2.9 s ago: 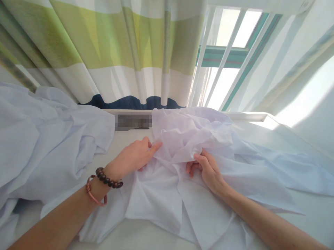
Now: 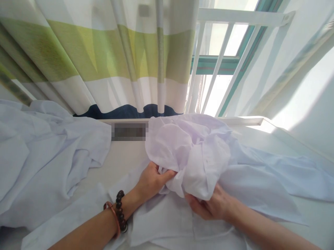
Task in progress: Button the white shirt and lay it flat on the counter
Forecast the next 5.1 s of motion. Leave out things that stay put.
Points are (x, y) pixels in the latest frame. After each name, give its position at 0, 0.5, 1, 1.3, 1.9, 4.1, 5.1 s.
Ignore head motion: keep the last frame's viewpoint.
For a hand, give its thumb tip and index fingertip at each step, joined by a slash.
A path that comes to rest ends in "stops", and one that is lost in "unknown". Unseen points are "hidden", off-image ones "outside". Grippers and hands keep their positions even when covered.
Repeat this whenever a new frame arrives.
left hand: (176, 170)/(175, 163) (169, 169)/(172, 175) (184, 180)/(188, 181) (184, 180)/(188, 180) (182, 180)/(187, 179) (180, 175)/(179, 178) (180, 179)/(179, 184)
right hand: (189, 196)/(183, 201) (186, 184)/(184, 186) (185, 198)/(179, 189) (187, 190)/(182, 191) (189, 186)/(181, 186) (182, 188)/(186, 190) (183, 185)/(188, 190)

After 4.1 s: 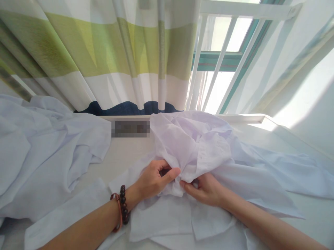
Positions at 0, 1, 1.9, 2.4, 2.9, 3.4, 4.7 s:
left hand: (180, 170)/(179, 174) (179, 174)/(178, 179) (178, 172)/(179, 176) (179, 172)/(177, 176) (179, 172)/(177, 177) (177, 170)/(170, 169) (182, 178)/(179, 176)
right hand: (181, 183)/(185, 185) (183, 181)/(187, 185) (182, 179)/(188, 183) (183, 178)/(188, 182) (182, 176)/(184, 177) (182, 177)/(186, 178) (185, 173)/(192, 182)

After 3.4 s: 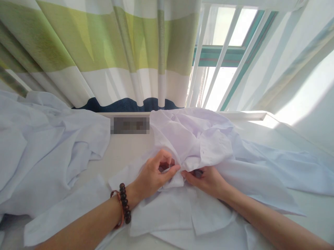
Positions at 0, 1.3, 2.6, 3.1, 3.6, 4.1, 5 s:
left hand: (177, 167)/(170, 166) (182, 175)/(180, 173) (181, 172)/(181, 171) (180, 172)/(181, 170) (181, 172)/(181, 171) (182, 174)/(182, 174) (180, 172)/(180, 173)
right hand: (183, 174)/(186, 175) (186, 170)/(192, 179) (185, 167)/(194, 178) (189, 164)/(192, 170) (186, 170)/(186, 165) (184, 173)/(191, 173) unknown

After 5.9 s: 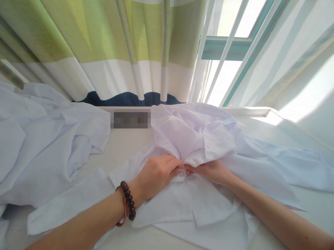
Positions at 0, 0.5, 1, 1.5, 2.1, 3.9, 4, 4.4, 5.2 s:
left hand: (182, 168)/(182, 169) (182, 168)/(182, 165) (181, 166)/(181, 167) (181, 166)/(181, 169) (181, 169)/(181, 173) (181, 168)/(183, 173) (182, 170)/(184, 172) (184, 174)/(182, 169) (179, 162)/(180, 162)
right hand: (186, 167)/(188, 170) (186, 168)/(188, 169) (186, 167)/(189, 168) (190, 163)/(191, 170) (185, 170)/(188, 173) (186, 174)/(188, 174) (185, 172)/(188, 174) (185, 168)/(191, 175) (190, 152)/(189, 170)

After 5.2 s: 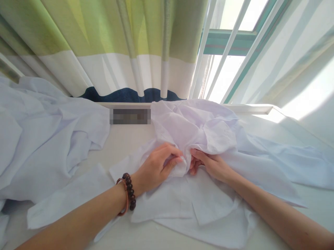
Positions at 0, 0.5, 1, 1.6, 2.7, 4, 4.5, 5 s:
left hand: (179, 158)/(181, 159) (183, 169)/(177, 159) (180, 162)/(180, 162) (176, 158)/(180, 155) (179, 160)/(180, 157) (180, 164)/(179, 157) (180, 161)/(187, 161) (181, 165)/(184, 164)
right hand: (190, 149)/(190, 166) (188, 157)/(191, 169) (185, 161)/(190, 167) (186, 158)/(191, 174) (183, 164)/(188, 172) (185, 162)/(189, 172) stops

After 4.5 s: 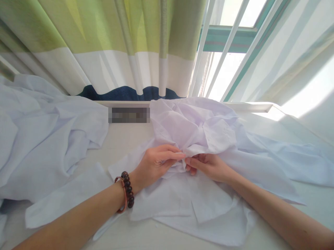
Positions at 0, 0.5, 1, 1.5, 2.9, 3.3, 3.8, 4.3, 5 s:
left hand: (179, 159)/(186, 160) (180, 164)/(184, 162) (181, 158)/(183, 155) (179, 156)/(181, 155) (179, 157)/(182, 158) (180, 158)/(181, 157) (180, 158)/(180, 158) (182, 161)/(182, 161) (182, 162)/(182, 162)

